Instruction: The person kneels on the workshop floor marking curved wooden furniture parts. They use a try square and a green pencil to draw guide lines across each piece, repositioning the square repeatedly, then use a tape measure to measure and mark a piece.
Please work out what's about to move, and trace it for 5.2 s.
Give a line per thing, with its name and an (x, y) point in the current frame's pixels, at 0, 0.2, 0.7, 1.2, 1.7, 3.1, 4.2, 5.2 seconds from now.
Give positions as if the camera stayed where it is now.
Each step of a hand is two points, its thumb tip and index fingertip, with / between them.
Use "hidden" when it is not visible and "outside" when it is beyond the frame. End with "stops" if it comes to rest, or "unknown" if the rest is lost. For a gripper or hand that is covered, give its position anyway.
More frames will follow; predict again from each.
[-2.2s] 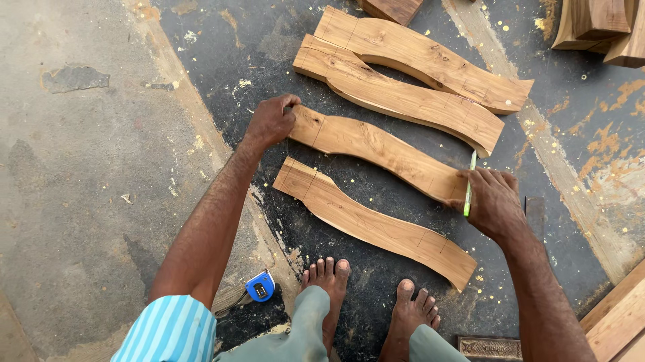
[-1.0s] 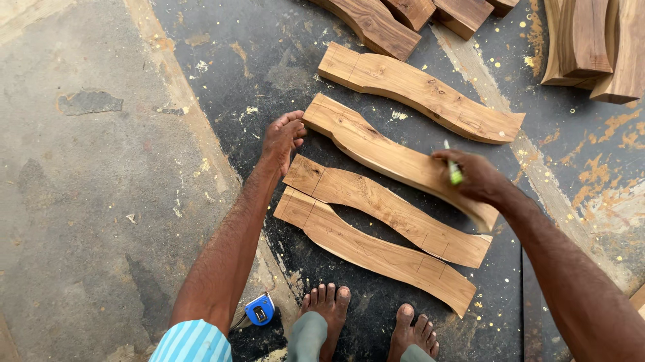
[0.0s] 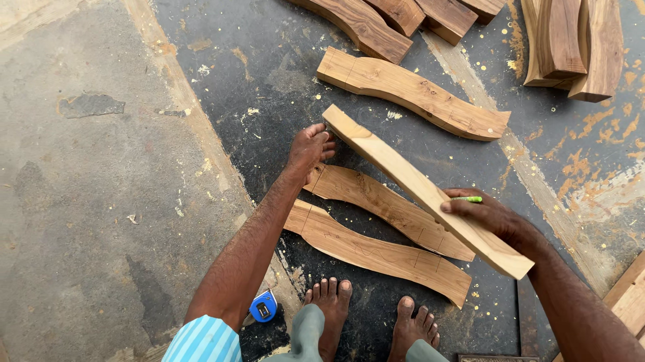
curved light wooden leg: (421, 191) (405, 193) (353, 161) (342, 140) (351, 145) (342, 144) (344, 140) (345, 138)
metal try square: (527, 320) (527, 320) (527, 320) (527, 320) (560, 303) (431, 190) (431, 184) (430, 182)
green pencil: (467, 199) (450, 204) (408, 238) (513, 267) (568, 321) (431, 247) (461, 235) (435, 181)
left hand: (327, 133)/(325, 125) (336, 135)/(336, 137) (382, 148)/(369, 114) (367, 162)/(384, 136) (419, 243)/(423, 224) (387, 168)/(412, 141) (395, 165)/(414, 135) (398, 163)/(415, 134)
right hand: (444, 207)/(442, 204) (427, 222)/(437, 190) (390, 234)/(400, 212) (505, 248)/(505, 242) (538, 314)/(541, 313) (414, 238)/(421, 227) (456, 226)/(450, 215) (430, 177)/(435, 166)

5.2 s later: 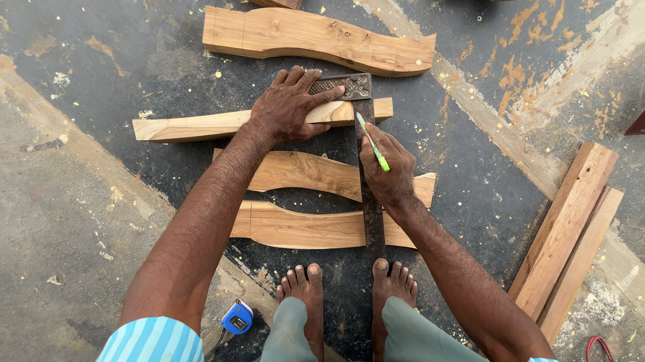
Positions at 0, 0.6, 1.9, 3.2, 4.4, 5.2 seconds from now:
metal try square: (366, 151) (369, 153) (385, 151) stops
green pencil: (373, 143) (361, 134) (409, 177) (411, 179) (413, 168) (389, 141)
left hand: (332, 130)/(340, 91) (334, 131)/(342, 92) (343, 133)/(359, 93) stops
right hand: (366, 140)/(369, 126) (353, 132)/(358, 116) (380, 185)/(405, 162) (381, 185)/(403, 165) (404, 159)/(405, 148) (382, 136)/(385, 125)

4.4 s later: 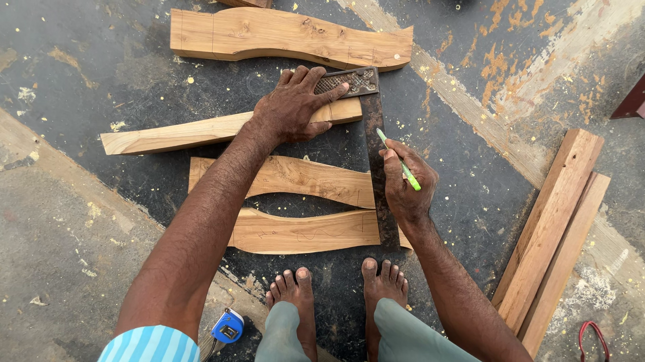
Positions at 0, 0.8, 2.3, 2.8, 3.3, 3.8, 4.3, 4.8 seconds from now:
curved light wooden leg: (238, 126) (235, 129) (241, 143) (236, 130) (236, 130) (236, 130) (236, 130) (225, 130)
metal try square: (376, 143) (376, 142) (443, 134) (403, 140) (309, 62) (304, 151) (312, 146) (316, 152)
green pencil: (399, 160) (374, 133) (452, 168) (421, 171) (453, 109) (333, 211) (355, 198) (349, 139)
left hand: (331, 129)/(345, 88) (328, 131)/(342, 90) (333, 163)/(320, 116) (322, 118)/(305, 55) (282, 107)/(275, 83) (292, 85)/(283, 55) (308, 87)/(307, 58) (311, 96)/(310, 65)
right hand: (389, 152)/(390, 140) (366, 129)/(369, 118) (427, 157)/(434, 150) (396, 176)/(411, 156) (433, 111)/(439, 90) (319, 225)/(324, 197) (340, 210)/(346, 189) (340, 149)/(341, 132)

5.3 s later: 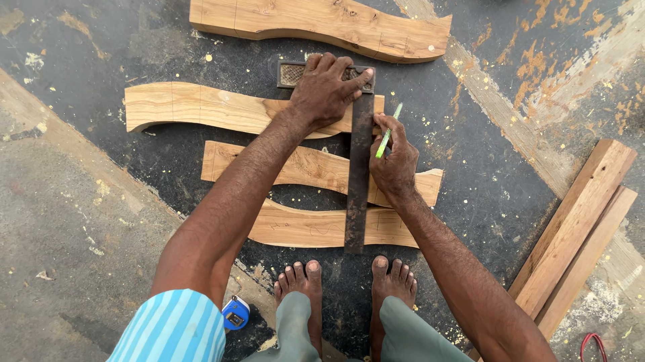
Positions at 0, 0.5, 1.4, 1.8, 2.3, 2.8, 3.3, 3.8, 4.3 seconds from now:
curved light wooden leg: (255, 113) (252, 115) (251, 123) (248, 122) stops
metal try square: (360, 148) (358, 147) (356, 134) stops
green pencil: (389, 131) (377, 132) (380, 144) (379, 140) (380, 136) (418, 135) (387, 103) (396, 90) (400, 141)
left hand: (363, 92)/(374, 68) (334, 141)/(362, 80) (340, 133)/(347, 76) (338, 132)/(349, 77) (339, 131)/(349, 74) stops
right hand: (379, 137)/(382, 116) (365, 140)/(371, 118) (365, 147)/(373, 133) (365, 145)/(373, 128) (367, 144)/(374, 125) (410, 133)/(408, 118) (380, 103)/(381, 91) (388, 88)/(386, 79) (385, 137)/(386, 155)

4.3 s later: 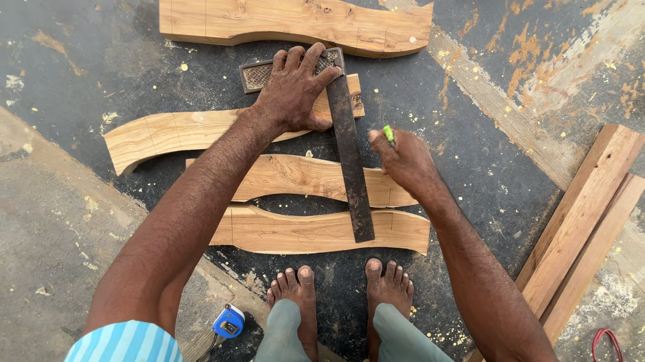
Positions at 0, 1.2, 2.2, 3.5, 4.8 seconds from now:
metal try square: (346, 132) (306, 155) (312, 155) stops
green pencil: (390, 138) (366, 88) (397, 82) (400, 81) (408, 111)
left hand: (331, 126)/(334, 71) (327, 75)/(317, 62) (320, 106)/(310, 64) (330, 97)/(315, 61) (323, 131)/(335, 87)
right hand: (373, 135)/(377, 153) (350, 134)/(361, 64) (368, 156)/(350, 70) (364, 156)/(351, 67) (431, 79)/(413, 89)

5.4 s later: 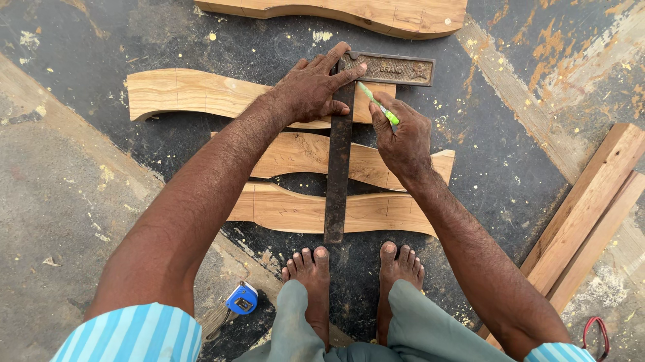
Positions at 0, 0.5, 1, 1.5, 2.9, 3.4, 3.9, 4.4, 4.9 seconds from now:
curved light wooden leg: (256, 99) (256, 99) (256, 99) (256, 99) (466, 6) outside outside (463, 2) (483, 10)
metal try square: (341, 136) (340, 137) (340, 137) (265, 156) (245, 273) stops
green pencil: (378, 104) (389, 109) (426, 155) (472, 156) outside outside outside outside outside
left hand: (347, 113)/(363, 70) (348, 113)/(363, 69) (347, 113)/(363, 65) (285, 63)/(262, 83) (412, 44)/outside outside outside (534, 63)/outside (545, 68)/(586, 3)
right hand: (370, 107)/(375, 93) (380, 114)/(382, 104) (416, 136)/(409, 153) (446, 153)/(447, 151) outside outside outside outside outside

